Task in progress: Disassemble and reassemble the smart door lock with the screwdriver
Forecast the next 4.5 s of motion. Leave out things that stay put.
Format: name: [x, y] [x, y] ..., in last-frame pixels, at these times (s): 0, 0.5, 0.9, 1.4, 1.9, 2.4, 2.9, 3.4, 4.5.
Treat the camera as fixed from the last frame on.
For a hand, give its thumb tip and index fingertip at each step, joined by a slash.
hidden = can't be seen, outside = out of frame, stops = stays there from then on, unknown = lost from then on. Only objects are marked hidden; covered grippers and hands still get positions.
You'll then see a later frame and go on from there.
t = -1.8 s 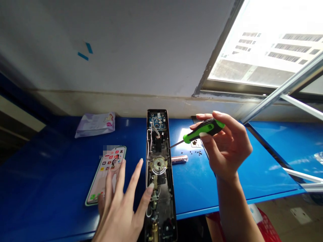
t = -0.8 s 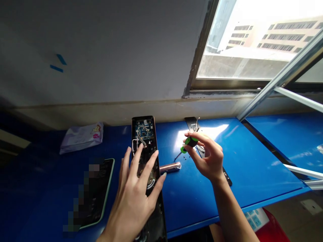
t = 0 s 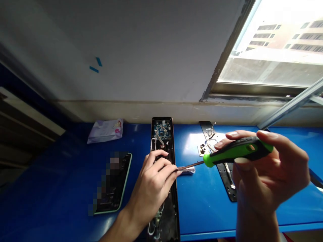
green and black screwdriver: [225, 155] [196, 159] [184, 163] [179, 145] [178, 144] [175, 146] [176, 150] [174, 153] [172, 144]
left hand: [178, 170]/[180, 172] [176, 180]/[176, 183] [173, 180]/[176, 180] [139, 175]/[140, 173] [147, 181]/[148, 173] [154, 171]/[150, 164] [150, 174]/[148, 168] [152, 176]/[150, 169] [153, 167]/[152, 163]
right hand: [231, 157]/[263, 136] [198, 162]/[210, 137] [191, 169]/[192, 143] [185, 151]/[185, 130] [184, 151]/[182, 131] [182, 152]/[178, 134] [182, 156]/[179, 139] [176, 159]/[174, 143] [179, 149]/[172, 129]

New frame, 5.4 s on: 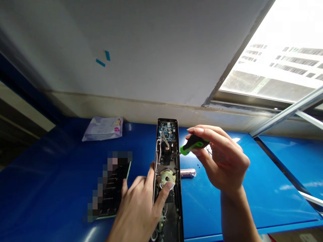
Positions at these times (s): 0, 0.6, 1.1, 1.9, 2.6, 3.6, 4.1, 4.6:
green and black screwdriver: [191, 145] [191, 143] [194, 143] [196, 147] [198, 145] [198, 145] [200, 143] [200, 146]
left hand: [168, 179]/[157, 165] [163, 176]/[155, 168] [159, 164]/[154, 149] [159, 162]/[158, 149] [159, 168]/[156, 151] [158, 169]/[156, 152] [156, 171]/[153, 154] [156, 171]/[151, 156]
right hand: [192, 149]/[195, 131] [195, 150]/[195, 127] [202, 147]/[203, 128] [199, 151]/[205, 132] [207, 148]/[209, 128] [207, 144]/[206, 126] [213, 143]/[211, 122] [205, 146]/[207, 128]

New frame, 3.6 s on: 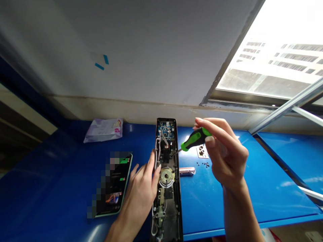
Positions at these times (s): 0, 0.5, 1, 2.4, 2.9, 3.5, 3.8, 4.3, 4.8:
left hand: [157, 167]/[155, 151] [156, 170]/[153, 153] [155, 169]/[150, 155] [150, 192]/[146, 175] [155, 179]/[148, 167] [154, 170]/[147, 163] [157, 171]/[150, 165] [159, 165]/[153, 163] [154, 162]/[151, 159]
right hand: [201, 140]/[198, 122] [207, 139]/[203, 118] [200, 142]/[199, 124] [194, 143]/[196, 126] [202, 143]/[201, 123] [197, 144]/[197, 125] stops

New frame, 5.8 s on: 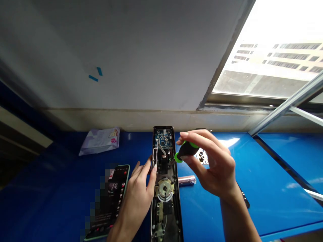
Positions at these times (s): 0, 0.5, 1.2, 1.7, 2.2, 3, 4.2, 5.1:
green and black screwdriver: [185, 151] [191, 154] [209, 146] [191, 171] [187, 179] [186, 183] hidden hidden
small dark metal bracket: [200, 153] [200, 153] [200, 153] [200, 153] [200, 153] [201, 154] [158, 176] [160, 175]
left hand: [154, 168]/[154, 157] [154, 168]/[154, 157] [153, 165]/[152, 155] [152, 156]/[153, 149] [166, 160]/[170, 152] [177, 166]/[184, 160] [154, 182]/[158, 168] [148, 183]/[157, 168]
right hand: [182, 159]/[181, 136] [181, 160]/[182, 141] [212, 149]/[226, 156] [189, 170]/[199, 184] [184, 178]/[182, 180] [199, 156]/[202, 151] [163, 179]/[157, 175] [164, 179]/[155, 173]

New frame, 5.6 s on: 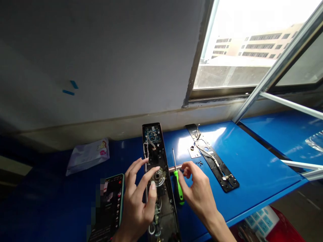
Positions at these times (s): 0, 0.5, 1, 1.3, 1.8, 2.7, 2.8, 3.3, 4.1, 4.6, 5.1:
green and black screwdriver: [178, 180] [210, 158] [226, 158] [221, 156] [221, 154] [222, 158] [225, 159] [224, 164] [185, 159] [188, 174] [168, 213]
left hand: [150, 182]/[159, 168] [173, 164]/[180, 160] [189, 161]/[191, 168] [189, 164]/[188, 168] [183, 167]/[181, 170] [168, 165]/[159, 141] [168, 163]/[158, 141] [173, 174]/[175, 171] [152, 185]/[152, 184] [155, 193]/[158, 193] [155, 204]/[154, 189]
right hand: [177, 174]/[177, 174] [208, 161]/[209, 155] [220, 155]/[223, 154] [215, 154]/[218, 154] [214, 152]/[217, 151] [215, 155]/[222, 150] [219, 154]/[227, 150] [221, 152]/[232, 150] [186, 157]/[194, 138] [189, 174]/[202, 145] [174, 204]/[182, 190]

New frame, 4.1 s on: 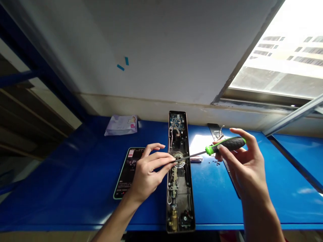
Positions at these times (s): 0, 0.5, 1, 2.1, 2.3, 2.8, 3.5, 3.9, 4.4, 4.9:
green and black screwdriver: [218, 147] [222, 159] [210, 176] [184, 181] [185, 174] [184, 181] [183, 174] [184, 177] [186, 178] [184, 171]
left hand: [175, 162]/[177, 161] [177, 170]/[179, 170] [174, 179]/[175, 166] [175, 181]/[173, 163] stops
right hand: [218, 147]/[229, 132] [221, 161]/[241, 139] [203, 180]/[230, 165] [188, 180]/[187, 170] [194, 174]/[186, 155] [187, 179]/[182, 169] [191, 174]/[180, 161] [190, 177]/[181, 163] [181, 177]/[177, 166] [180, 173]/[175, 161]

